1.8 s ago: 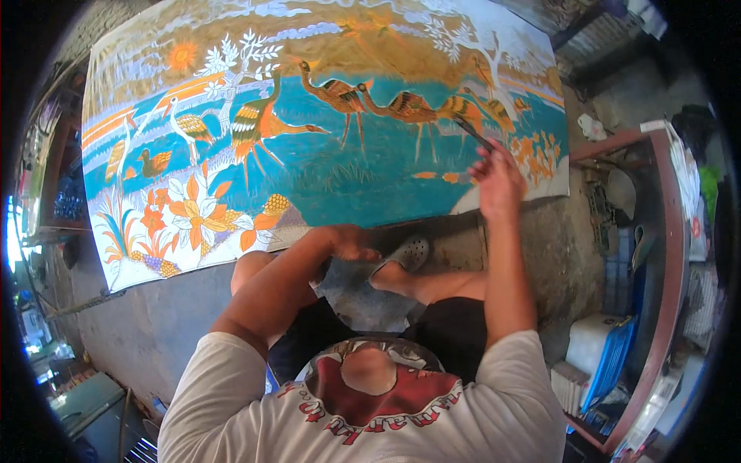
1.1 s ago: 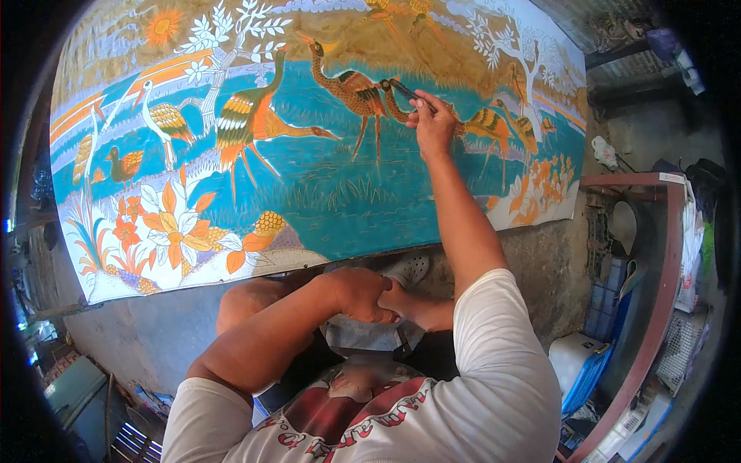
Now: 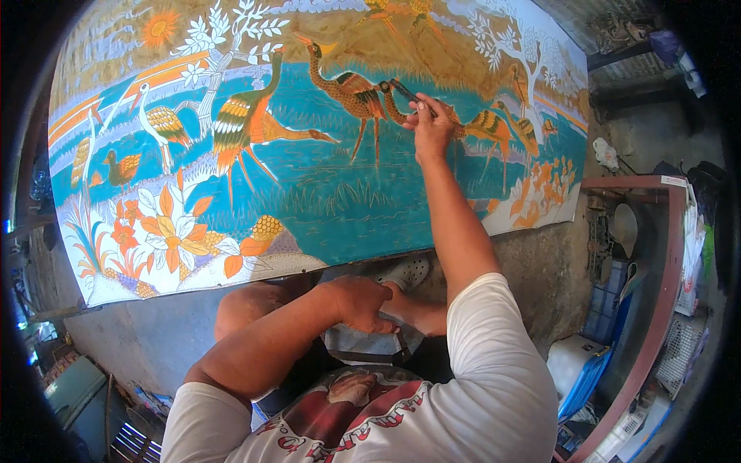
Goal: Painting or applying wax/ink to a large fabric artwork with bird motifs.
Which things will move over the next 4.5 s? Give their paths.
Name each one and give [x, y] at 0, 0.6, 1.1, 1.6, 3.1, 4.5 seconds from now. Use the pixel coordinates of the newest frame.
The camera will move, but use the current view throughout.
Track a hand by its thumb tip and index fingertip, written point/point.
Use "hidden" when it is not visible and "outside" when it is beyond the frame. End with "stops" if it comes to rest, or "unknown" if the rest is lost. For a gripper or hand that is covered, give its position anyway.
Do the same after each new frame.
dark wax brush: [416, 100] [422, 99] [424, 97] [427, 94] [426, 93] [437, 122]
right hand: [421, 102]/[418, 95] [428, 102]/[425, 95] [430, 101]/[427, 94] [434, 98]/[431, 91] [433, 94]/[429, 88] [451, 130]/[447, 122]

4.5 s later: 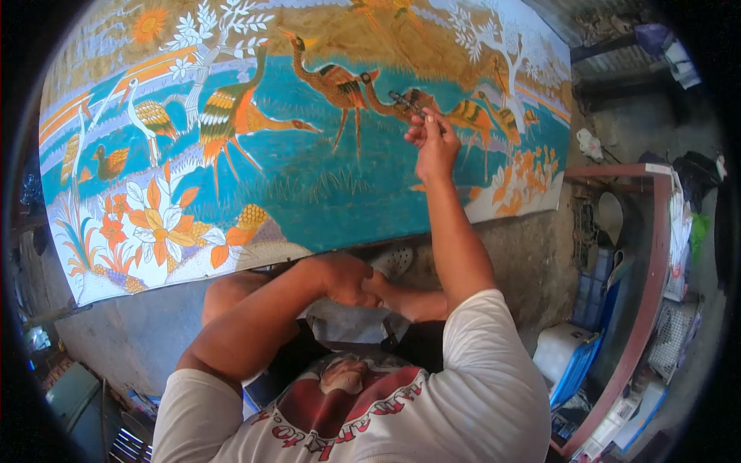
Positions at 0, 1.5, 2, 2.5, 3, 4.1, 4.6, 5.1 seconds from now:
dark wax brush: [417, 111] [479, 365] [520, 364] [537, 245] [478, 147] [444, 136] stops
left hand: [376, 309]/[367, 290] [255, 272]/[245, 257] [280, 334]/[266, 290] [274, 338]/[260, 302] [261, 332]/[253, 295] [268, 332]/[257, 294] stops
right hand: [431, 118]/[427, 111] [479, 367]/[478, 363] [521, 377]/[518, 371] [553, 265]/[547, 256] [492, 152]/[484, 146] [448, 136]/[445, 131] stops

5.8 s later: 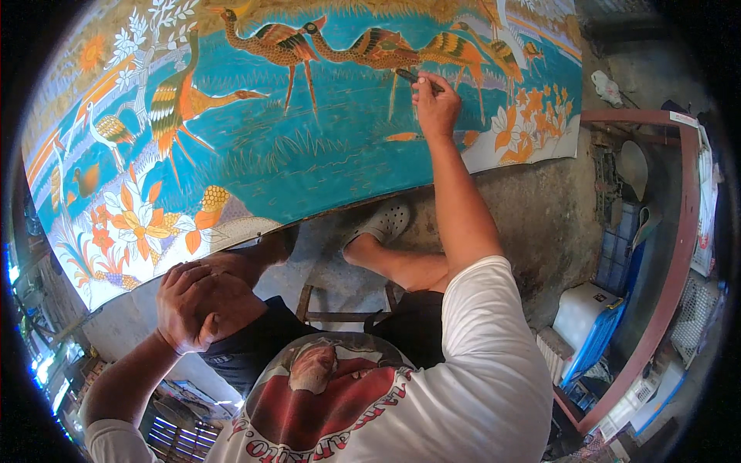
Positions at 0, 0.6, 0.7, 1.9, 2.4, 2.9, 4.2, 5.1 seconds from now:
dark wax brush: [420, 81] [418, 89] [418, 89] [414, 109] [414, 118] [413, 134] [500, 329] [544, 313]
left hand: [222, 318]/[213, 279] [222, 319]/[211, 279] [222, 319]/[211, 279] [221, 319]/[212, 280] [222, 320]/[213, 279] [221, 319]/[213, 281] [239, 301]/[223, 264] [241, 312]/[229, 283]
right hand: [422, 78]/[419, 75] [420, 87]/[417, 83] [419, 87]/[417, 84] [416, 107]/[414, 104] [414, 116]/[413, 113] [415, 130]/[413, 129] [497, 330]/[497, 328] [552, 327]/[548, 318]

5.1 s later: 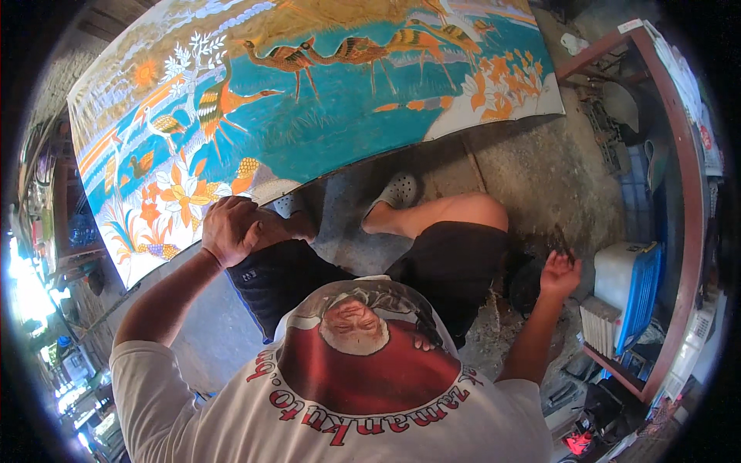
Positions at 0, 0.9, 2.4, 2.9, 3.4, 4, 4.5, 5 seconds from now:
dark wax brush: [565, 245] [397, 77] [389, 78] [388, 84] [395, 82] stops
right hand: [578, 258]/[571, 250] [409, 82]/[407, 78] [397, 80]/[395, 76] [398, 85]/[395, 82] [405, 85]/[402, 80] [405, 77]/[402, 74] stops

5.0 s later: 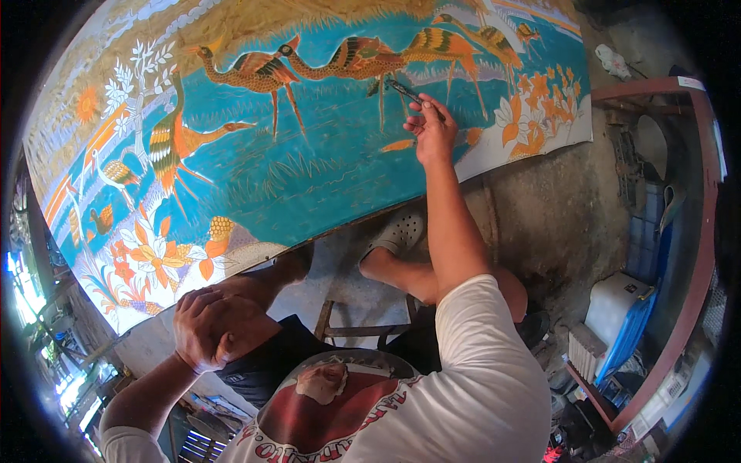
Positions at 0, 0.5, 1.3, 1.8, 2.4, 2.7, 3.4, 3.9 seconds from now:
dark wax brush: [416, 98] [418, 105] [423, 91] [427, 95] [428, 101] [430, 97] [433, 106] [429, 95]

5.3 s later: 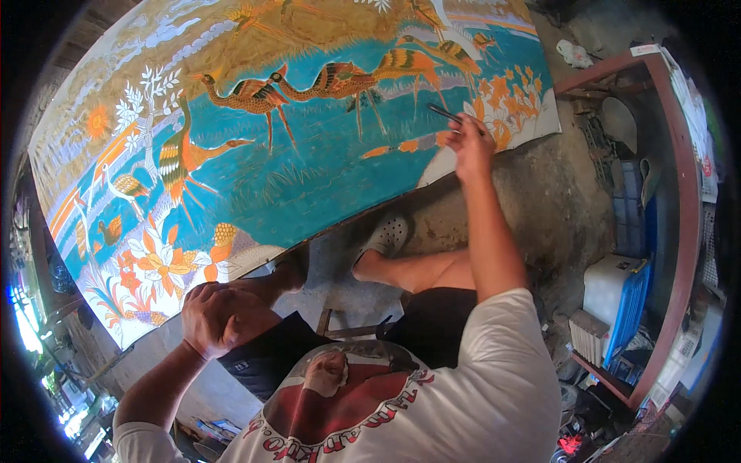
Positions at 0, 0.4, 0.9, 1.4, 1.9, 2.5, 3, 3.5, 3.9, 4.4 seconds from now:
dark wax brush: [454, 118] [540, 268] [522, 319] [518, 320] [560, 284] [376, 120] [347, 104] [343, 104] [349, 104] [356, 105]
left hand: [242, 320]/[230, 295] [244, 320]/[231, 290] [242, 305]/[230, 282] [252, 309]/[240, 293] [309, 323]/[294, 306] [361, 300]/[339, 289] [359, 313]/[340, 301] stops
right hand: [468, 120]/[462, 117] [544, 269]/[543, 266] [519, 318]/[518, 314] [509, 325]/[509, 318] [570, 301]/[564, 292] [391, 115]/[382, 113] [344, 98]/[342, 99] [341, 100]/[338, 101] [346, 100]/[343, 102] [352, 101]/[349, 103]

